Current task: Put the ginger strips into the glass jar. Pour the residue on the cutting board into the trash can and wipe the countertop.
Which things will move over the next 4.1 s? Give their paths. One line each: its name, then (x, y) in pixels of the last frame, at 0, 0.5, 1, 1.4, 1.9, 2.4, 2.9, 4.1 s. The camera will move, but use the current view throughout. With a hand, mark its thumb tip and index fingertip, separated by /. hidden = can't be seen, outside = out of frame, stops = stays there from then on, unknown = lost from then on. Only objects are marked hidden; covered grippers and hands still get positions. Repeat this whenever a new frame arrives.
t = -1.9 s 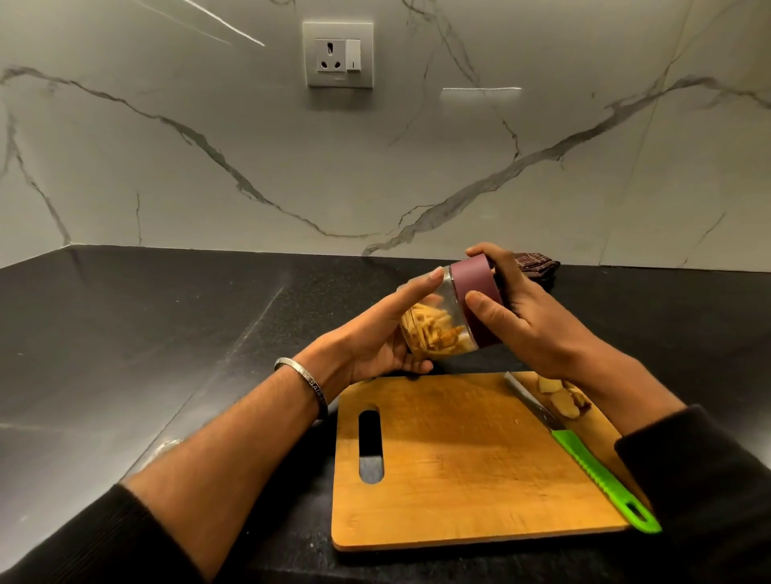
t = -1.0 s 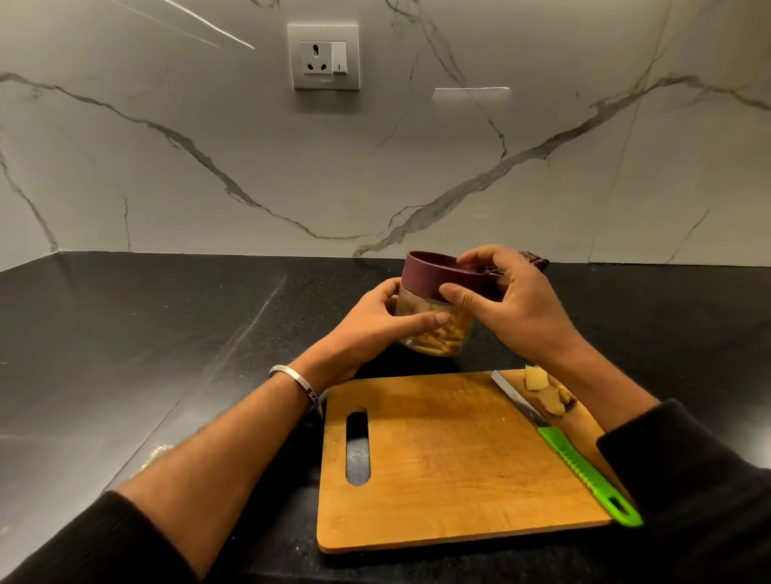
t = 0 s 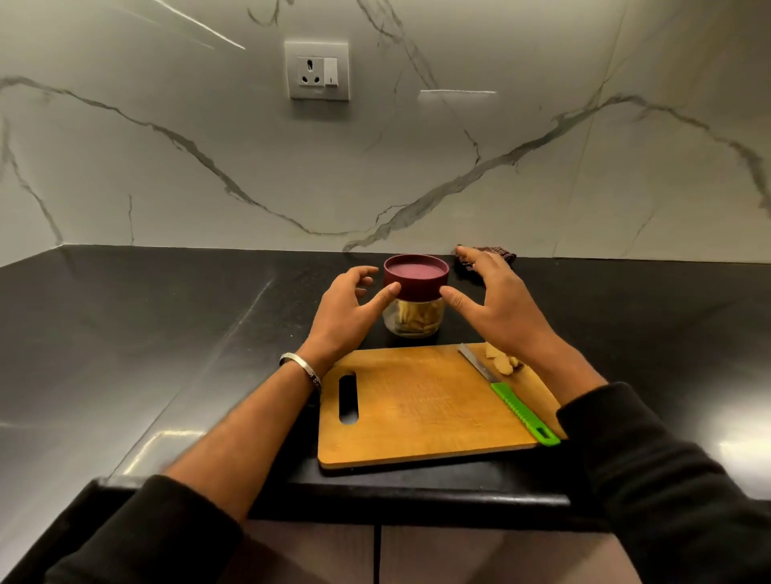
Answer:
wooden cutting board: (434, 403) (434, 403) (430, 404) (431, 405) (442, 423) (454, 474) outside outside
green-handled knife: (504, 390) (504, 390) (504, 390) (505, 394) (513, 406) (532, 442) outside outside
pile of ginger scraps: (502, 359) (502, 359) (502, 359) (510, 357) (513, 366) (525, 389) (716, 506) outside
left hand: (395, 288)/(376, 268) (367, 356)/(344, 338) (350, 390)/(332, 370) (348, 394)/(321, 370) (340, 404)/(328, 410) (334, 442)/(349, 440) outside outside
right hand: (443, 288)/(461, 244) (511, 381)/(542, 337) (514, 416)/(535, 410) (522, 415)/(532, 424) (542, 428)/(550, 436) (573, 471)/(579, 471) outside outside

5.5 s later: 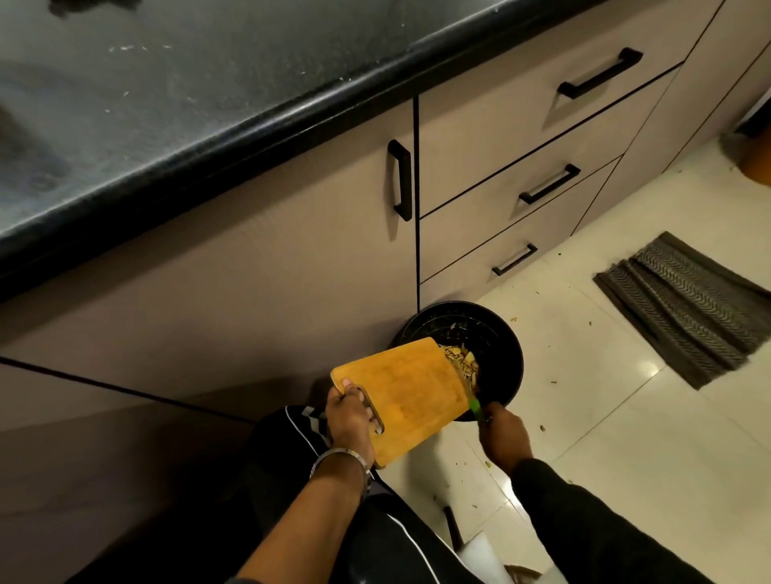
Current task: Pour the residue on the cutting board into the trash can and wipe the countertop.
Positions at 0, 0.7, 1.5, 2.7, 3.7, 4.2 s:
wooden cutting board: (404, 397) (403, 389) (404, 390) (421, 312) (91, 167) (100, 170)
green-handled knife: (473, 402) (441, 429) (471, 397) (479, 317) outside (13, 117)
left hand: (348, 380)/(360, 381) (344, 379)/(354, 377) (349, 380)/(359, 380) (301, 328)/(329, 326) outside outside
right hand: (484, 419)/(481, 419) (452, 434)/(458, 459) (489, 425)/(488, 417) (501, 338)/(490, 305) outside/(1, 85) (21, 118)/(38, 99)

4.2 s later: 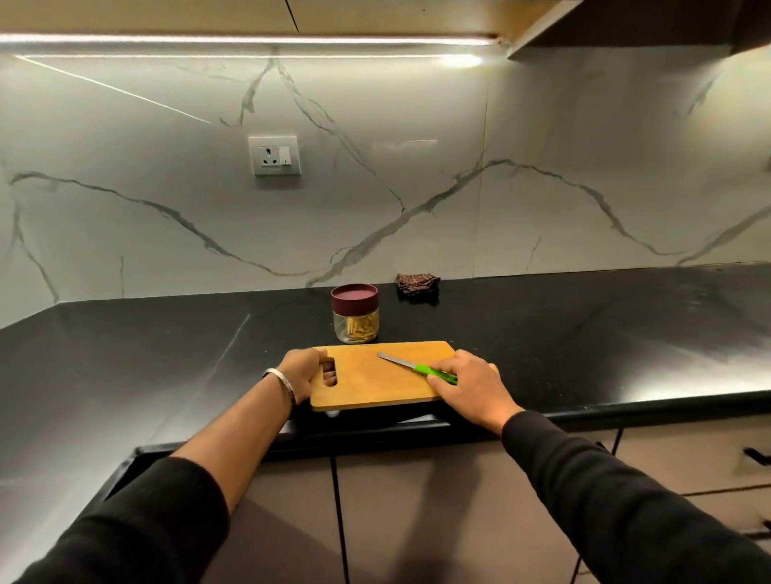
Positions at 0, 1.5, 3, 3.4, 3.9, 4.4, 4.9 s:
wooden cutting board: (383, 374) (394, 374) (407, 409) stops
left hand: (323, 356)/(331, 363) (374, 384)/(346, 367) (371, 385)/(347, 356) (427, 306)/(419, 302) (419, 272)/(417, 275) (417, 267)/(411, 275) (418, 280)/(421, 286)
right hand: (429, 373)/(429, 362) (424, 377)/(432, 361) (420, 379)/(426, 369) (430, 338)/(432, 328) (444, 300)/(448, 296) (431, 279)/(444, 283) (433, 289)/(429, 290)

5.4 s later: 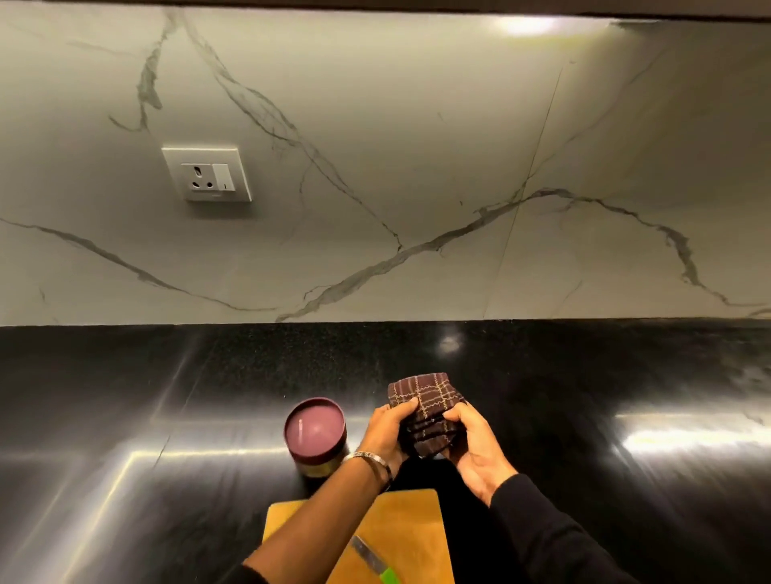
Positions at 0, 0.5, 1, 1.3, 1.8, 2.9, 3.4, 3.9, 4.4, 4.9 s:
green-handled knife: (385, 574) (390, 582) outside (393, 520) (319, 418) (315, 424) stops
dark checked cloth: (426, 412) (354, 546) outside (321, 579) (321, 575) (360, 559) (366, 525) (312, 543) (291, 543) (281, 551)
left hand: (421, 406)/(427, 407) (341, 545)/(334, 519) (304, 579)/(292, 547) (304, 577)/(292, 545) (307, 580)/(295, 551) (332, 558)/(328, 531) outside/(266, 547) outside/(258, 543) outside/(251, 534) outside/(227, 528)
right hand: (443, 415)/(432, 405) (373, 559)/(374, 544) outside (400, 542)/(393, 535) (328, 420)/(321, 408) (346, 567)/(361, 544) (355, 567)/(357, 502) outside/(293, 517) (300, 580)/(279, 519) outside/(254, 539)

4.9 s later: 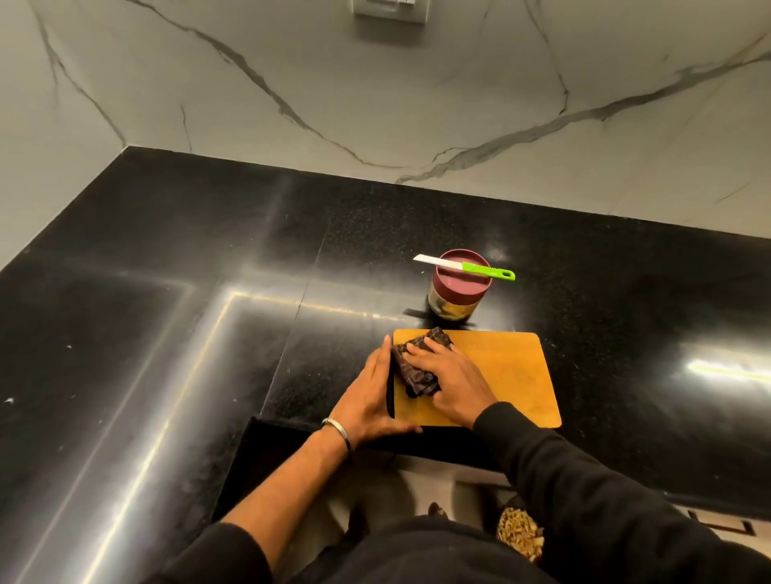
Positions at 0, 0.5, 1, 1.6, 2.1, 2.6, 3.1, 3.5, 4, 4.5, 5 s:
wooden cutting board: (473, 377) (473, 377) (473, 377) (473, 377) (473, 377) (473, 377) (477, 376) (423, 364) (345, 357) (347, 358) (336, 355)
dark checked cloth: (422, 361) (473, 420) (468, 418) (463, 363) (448, 391) (468, 411) (545, 408) (502, 394) (417, 401) (440, 393) (499, 375)
left hand: (425, 424)/(388, 333) (422, 424)/(415, 359) (434, 427)/(411, 393) (431, 426)/(412, 394) (430, 423)/(413, 387) (430, 422)/(409, 395) (433, 419)/(419, 386) (372, 410)/(363, 378) (286, 396)/(283, 367) (311, 380)/(298, 341) (430, 355)/(428, 333)
right hand: (438, 387)/(405, 347) (482, 457)/(452, 416) (455, 452)/(447, 392) (451, 387)/(449, 339) (438, 426)/(428, 371) (452, 446)/(444, 397) (551, 386)/(540, 382) (511, 374)/(493, 370) (422, 382)/(409, 379) (449, 375)/(435, 374) (498, 395)/(488, 342)

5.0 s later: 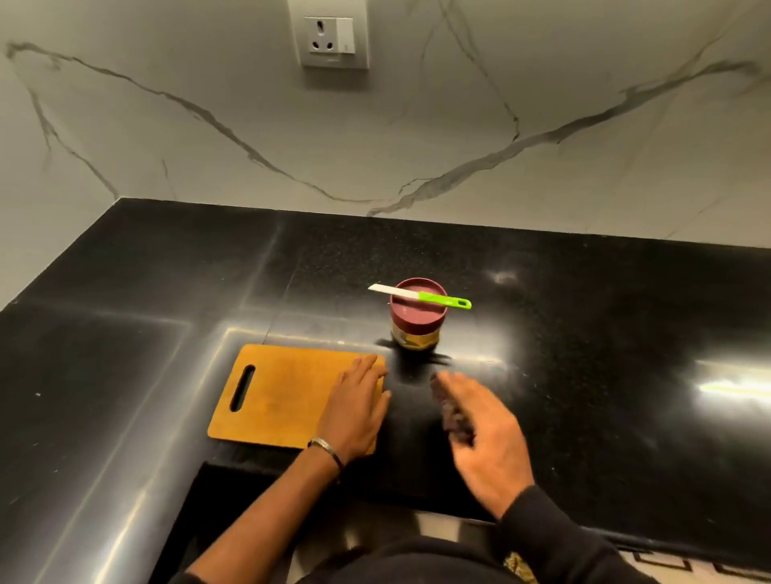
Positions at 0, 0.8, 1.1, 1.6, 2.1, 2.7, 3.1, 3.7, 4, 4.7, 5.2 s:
glass jar with maroon lid: (418, 314) (418, 314) (418, 314) (418, 314) (418, 314) (418, 314) (418, 314) (419, 312) (416, 303) (335, 284) (338, 286)
green-handled knife: (420, 296) (420, 296) (420, 296) (420, 296) (420, 296) (420, 296) (420, 296) (422, 296) (420, 291) (336, 272) (336, 272)
dark checked cloth: (453, 412) (500, 404) (434, 450) (513, 412) (600, 466) (538, 380) (517, 368) (487, 391) (488, 393) (488, 391) (438, 385)
left hand: (388, 391)/(388, 367) (384, 411)/(381, 381) (404, 415)/(409, 385) (422, 426)/(426, 397) (418, 424)/(423, 399) (428, 418)/(432, 384) (429, 397)/(419, 368) (448, 347)/(394, 298) (442, 330)/(403, 291) (363, 305)/(318, 275) (388, 351)/(394, 333)
right hand: (454, 433)/(439, 377) (460, 425)/(471, 390) (397, 518)/(395, 451) (474, 428)/(493, 387) (554, 479)/(575, 435) (499, 400)/(514, 361) (491, 393)/(494, 351) (457, 420)/(463, 371) (457, 423)/(463, 375) (458, 421)/(464, 376) (418, 428)/(413, 372)

